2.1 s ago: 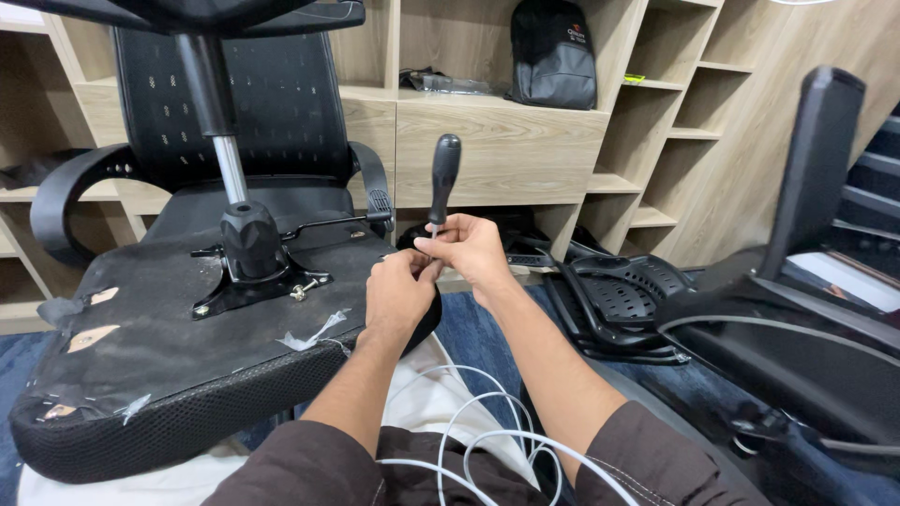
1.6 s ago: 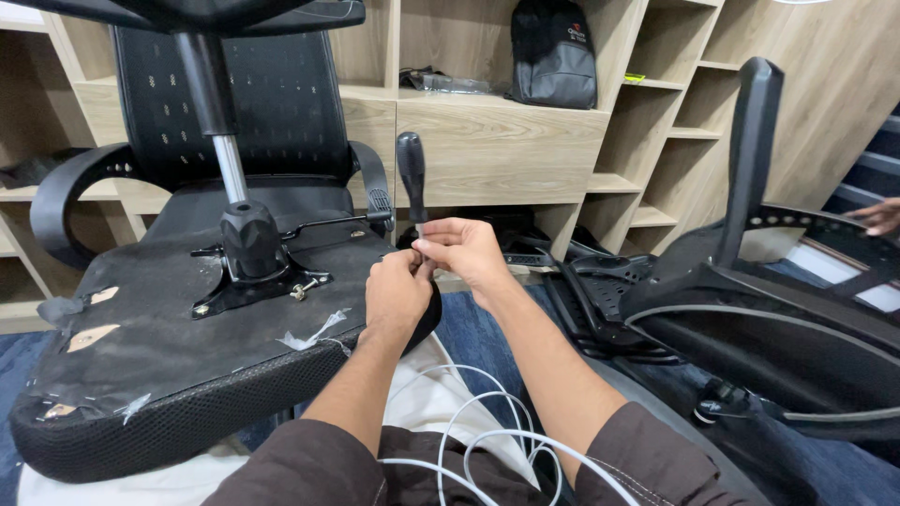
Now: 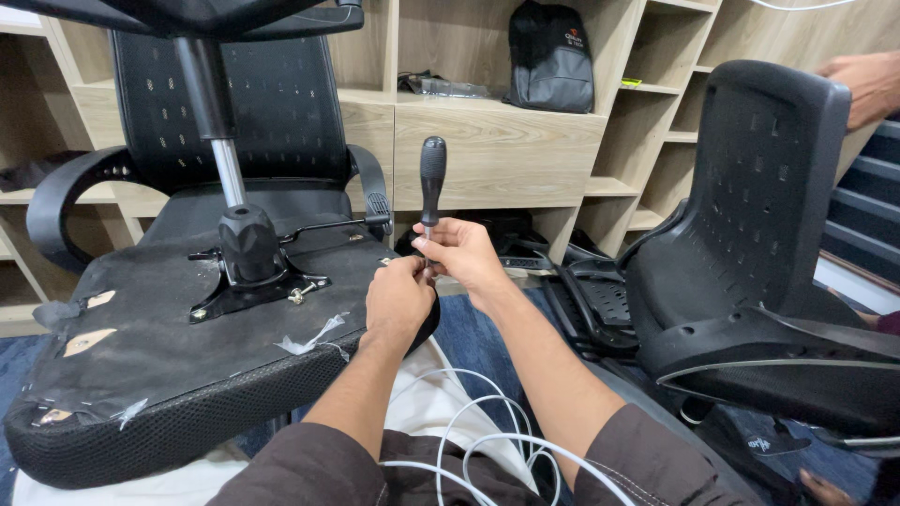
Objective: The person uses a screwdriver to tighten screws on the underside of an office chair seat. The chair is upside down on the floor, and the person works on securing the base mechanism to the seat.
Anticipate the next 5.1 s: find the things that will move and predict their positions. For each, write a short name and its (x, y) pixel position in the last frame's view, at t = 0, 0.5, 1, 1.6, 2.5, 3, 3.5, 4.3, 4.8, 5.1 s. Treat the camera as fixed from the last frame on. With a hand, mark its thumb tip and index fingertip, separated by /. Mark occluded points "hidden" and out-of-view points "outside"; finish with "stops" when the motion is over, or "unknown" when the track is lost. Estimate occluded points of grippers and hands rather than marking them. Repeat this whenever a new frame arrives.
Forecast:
black-handled screwdriver: (430, 198) (443, 201) (449, 201) (437, 203) (424, 203) (420, 200) (421, 203) (427, 205) (440, 207) (440, 208)
right hand: (417, 243)/(416, 233) (419, 244)/(422, 239) (421, 246)/(429, 239) (418, 247)/(431, 241) (421, 248)/(418, 241) (420, 245)/(420, 232) (421, 250)/(426, 230) (424, 169)/(415, 135) (426, 157)/(442, 147) (432, 152)/(441, 146)

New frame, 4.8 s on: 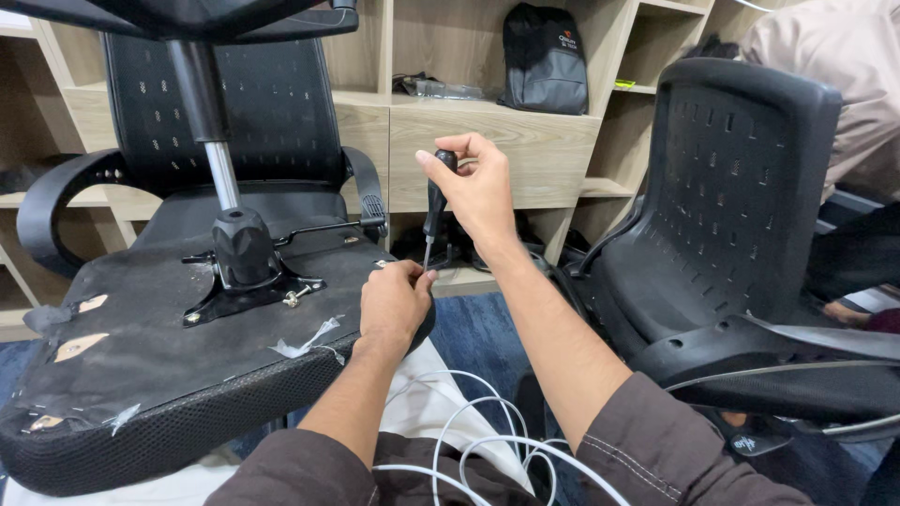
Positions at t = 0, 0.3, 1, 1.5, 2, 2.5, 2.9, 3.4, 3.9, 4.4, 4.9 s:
left hand: (433, 273)/(424, 276) (434, 273)/(422, 276) (427, 262)/(428, 261) (430, 262)/(430, 258) (426, 265)/(423, 263) (429, 267)/(424, 262) (429, 265)/(425, 263) (426, 264)/(420, 262) (430, 266)/(422, 266) stops
right hand: (420, 158)/(436, 148) (426, 153)/(434, 147) (430, 149)/(421, 144) (420, 152)/(419, 147) (419, 154)/(418, 146) (416, 157)/(416, 150) (418, 157)/(417, 153) (418, 153)/(414, 141) (421, 159)/(421, 145) (420, 154)/(423, 142) (436, 148)/(427, 138)

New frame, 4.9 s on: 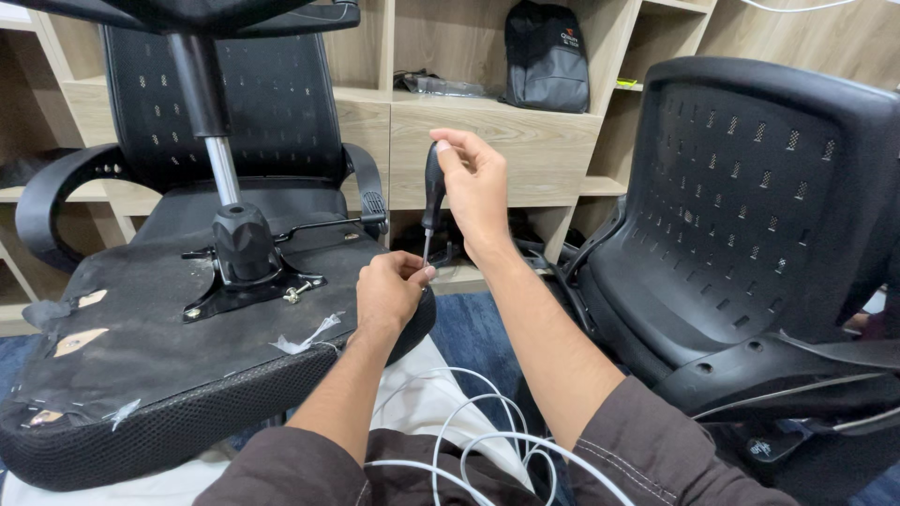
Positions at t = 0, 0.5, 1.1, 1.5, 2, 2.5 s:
right hand: (439, 144)/(430, 133) (434, 147)/(431, 135) (419, 150)/(421, 142) (423, 153)/(428, 143) (426, 152)/(428, 141) (442, 144)/(431, 130)

